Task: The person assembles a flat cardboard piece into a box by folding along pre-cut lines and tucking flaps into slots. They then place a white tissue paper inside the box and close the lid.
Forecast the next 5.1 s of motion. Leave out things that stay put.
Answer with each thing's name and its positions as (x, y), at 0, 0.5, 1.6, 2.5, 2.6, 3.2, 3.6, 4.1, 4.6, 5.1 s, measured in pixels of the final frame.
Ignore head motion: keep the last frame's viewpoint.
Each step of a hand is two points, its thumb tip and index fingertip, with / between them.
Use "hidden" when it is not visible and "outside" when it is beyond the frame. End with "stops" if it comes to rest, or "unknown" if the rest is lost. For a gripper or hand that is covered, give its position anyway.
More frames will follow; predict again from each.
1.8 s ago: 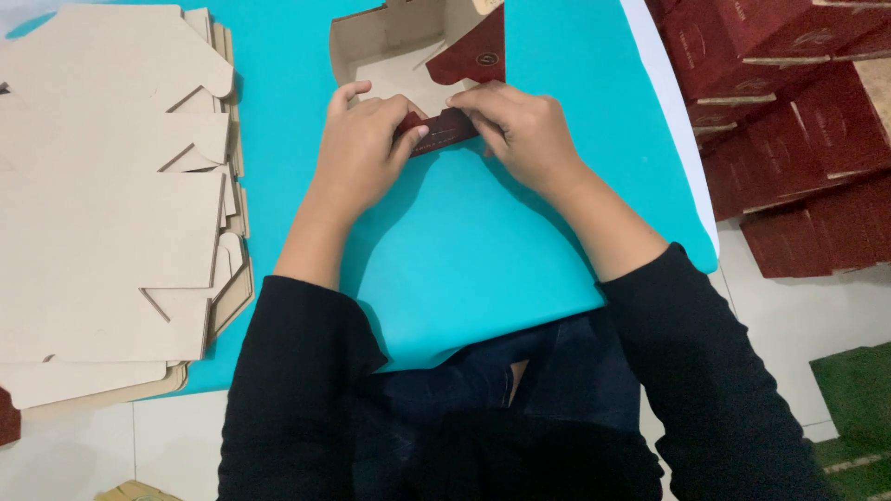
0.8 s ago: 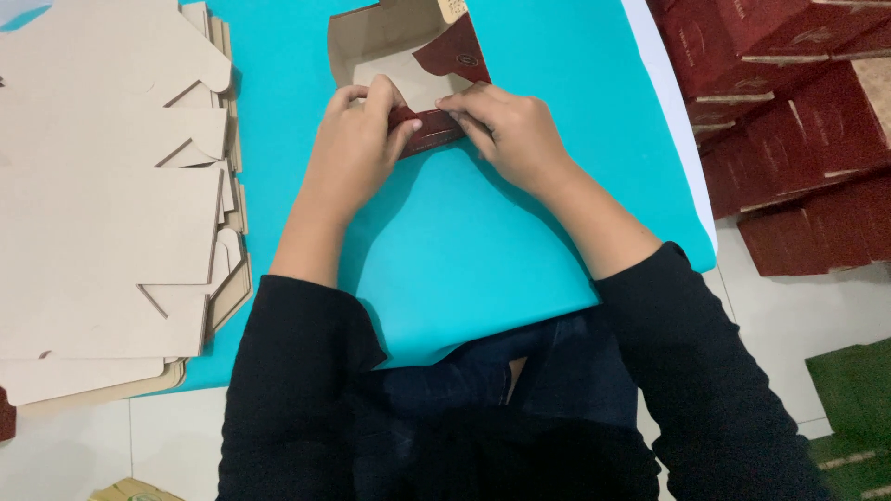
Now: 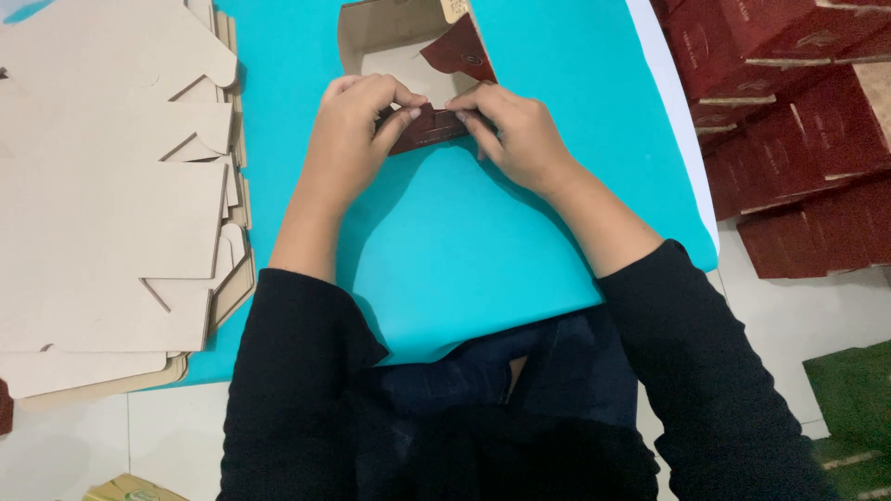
maroon cardboard box with patterned tan lid: (416, 72) (420, 63) (444, 114) (455, 108) (452, 107) (443, 93) (443, 93) (450, 96) stops
white tissue sheet: hidden hidden outside outside outside (439, 116) (440, 134) (451, 136) stops
left hand: (415, 110)/(415, 111) (436, 116)/(438, 113) (412, 117)/(375, 43) (411, 113)/(373, 44) (409, 111)/(370, 45) (403, 116)/(361, 46) (403, 119)/(361, 47) (394, 102)/(360, 22) (374, 83)/(359, 24) (373, 87)/(361, 30)
right hand: (461, 117)/(451, 107) (462, 114)/(449, 109) outside outside outside (491, 106)/(480, 90) (476, 117)/(498, 130) (508, 58)/outside (538, 49)/(529, 2) (536, 48)/(529, 1)

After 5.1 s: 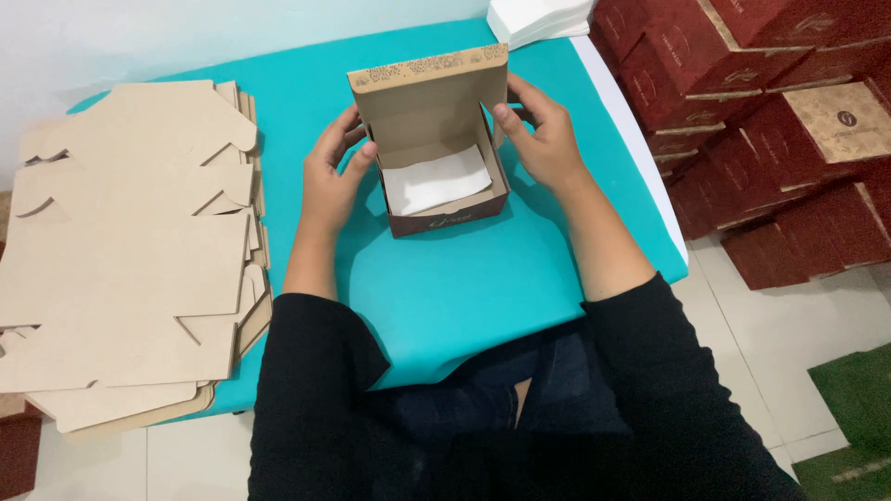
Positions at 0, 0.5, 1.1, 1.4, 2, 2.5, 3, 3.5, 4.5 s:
left hand: (371, 145)/(359, 102) (371, 148)/(358, 105) (369, 172)/(365, 107) (371, 186)/(380, 128) (380, 184)/(372, 150) (382, 184)/(377, 180) (380, 189)/(376, 189) stops
right hand: (499, 106)/(491, 71) (500, 112)/(492, 82) (499, 135)/(479, 86) (501, 147)/(479, 104) (500, 160)/(500, 125) (500, 154)/(505, 142) (503, 159)/(499, 147) (503, 150)/(499, 143) (500, 152)/(496, 146)

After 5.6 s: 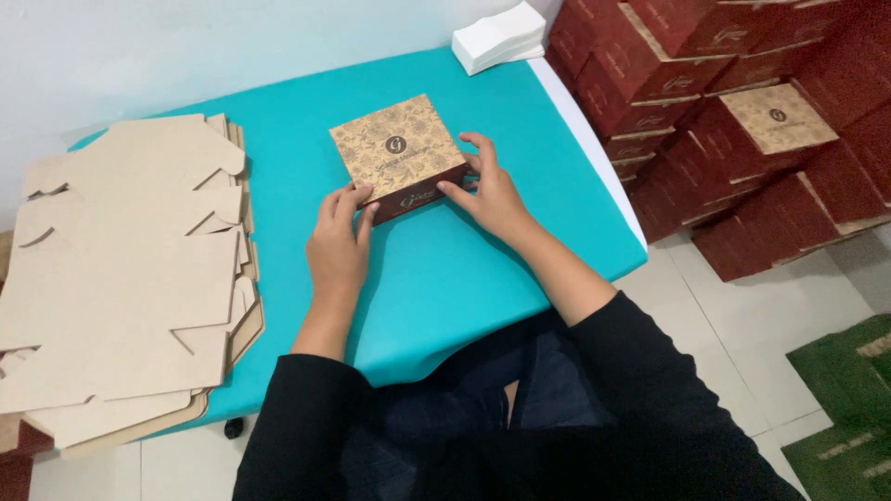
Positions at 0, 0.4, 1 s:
maroon cardboard box with patterned tan lid: (401, 157) (445, 158) (805, 122)
left hand: (375, 204)/(370, 192) (415, 216)/(412, 204) (439, 253)/(447, 232)
right hand: (435, 185)/(457, 137) (448, 180)/(518, 154) (854, 133)/(861, 159)

